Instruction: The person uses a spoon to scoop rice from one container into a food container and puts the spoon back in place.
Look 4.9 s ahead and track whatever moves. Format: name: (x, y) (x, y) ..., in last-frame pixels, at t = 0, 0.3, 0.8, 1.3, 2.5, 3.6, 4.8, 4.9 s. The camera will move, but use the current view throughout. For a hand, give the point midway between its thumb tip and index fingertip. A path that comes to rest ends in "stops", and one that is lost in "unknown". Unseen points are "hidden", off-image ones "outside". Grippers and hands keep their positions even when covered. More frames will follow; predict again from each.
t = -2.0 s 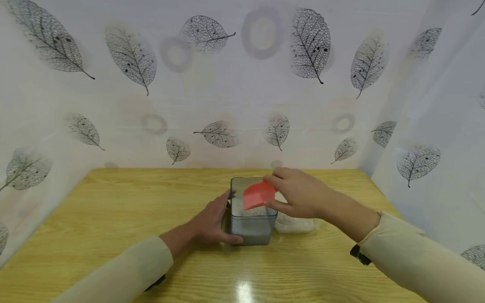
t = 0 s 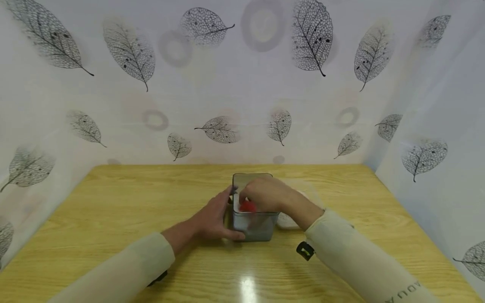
red plastic scoop: (249, 207) (248, 205) (249, 200) (249, 194) (258, 186) (290, 175) (307, 196) (310, 195)
right hand: (244, 207) (246, 206) (248, 206) (246, 201) (258, 188) (293, 178) (309, 198) (311, 197)

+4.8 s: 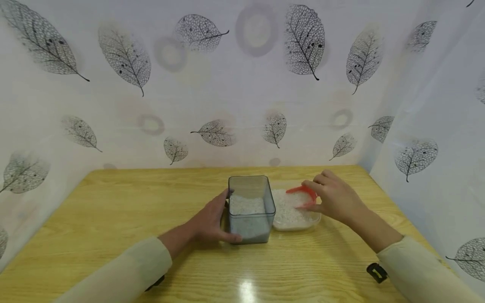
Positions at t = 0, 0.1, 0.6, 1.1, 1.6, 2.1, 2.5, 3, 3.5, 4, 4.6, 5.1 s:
red plastic scoop: (302, 197) (305, 197) (291, 195) (301, 197) (299, 182) (278, 170) (251, 190) (245, 204) (243, 202) (245, 196) (251, 196) (257, 187)
right hand: (304, 199) (306, 199) (294, 196) (306, 196) (304, 181) (282, 172) (254, 191) (251, 203) (242, 209) (241, 203) (251, 199) (261, 191)

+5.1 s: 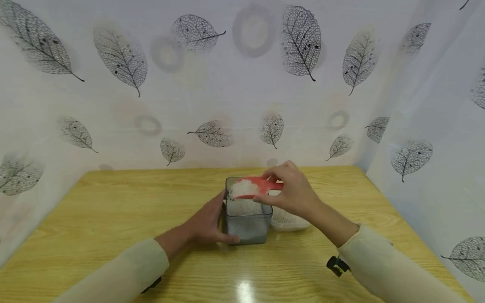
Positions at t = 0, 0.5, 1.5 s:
red plastic scoop: (254, 188) (273, 181) (301, 189)
right hand: (258, 191) (278, 185) (309, 185)

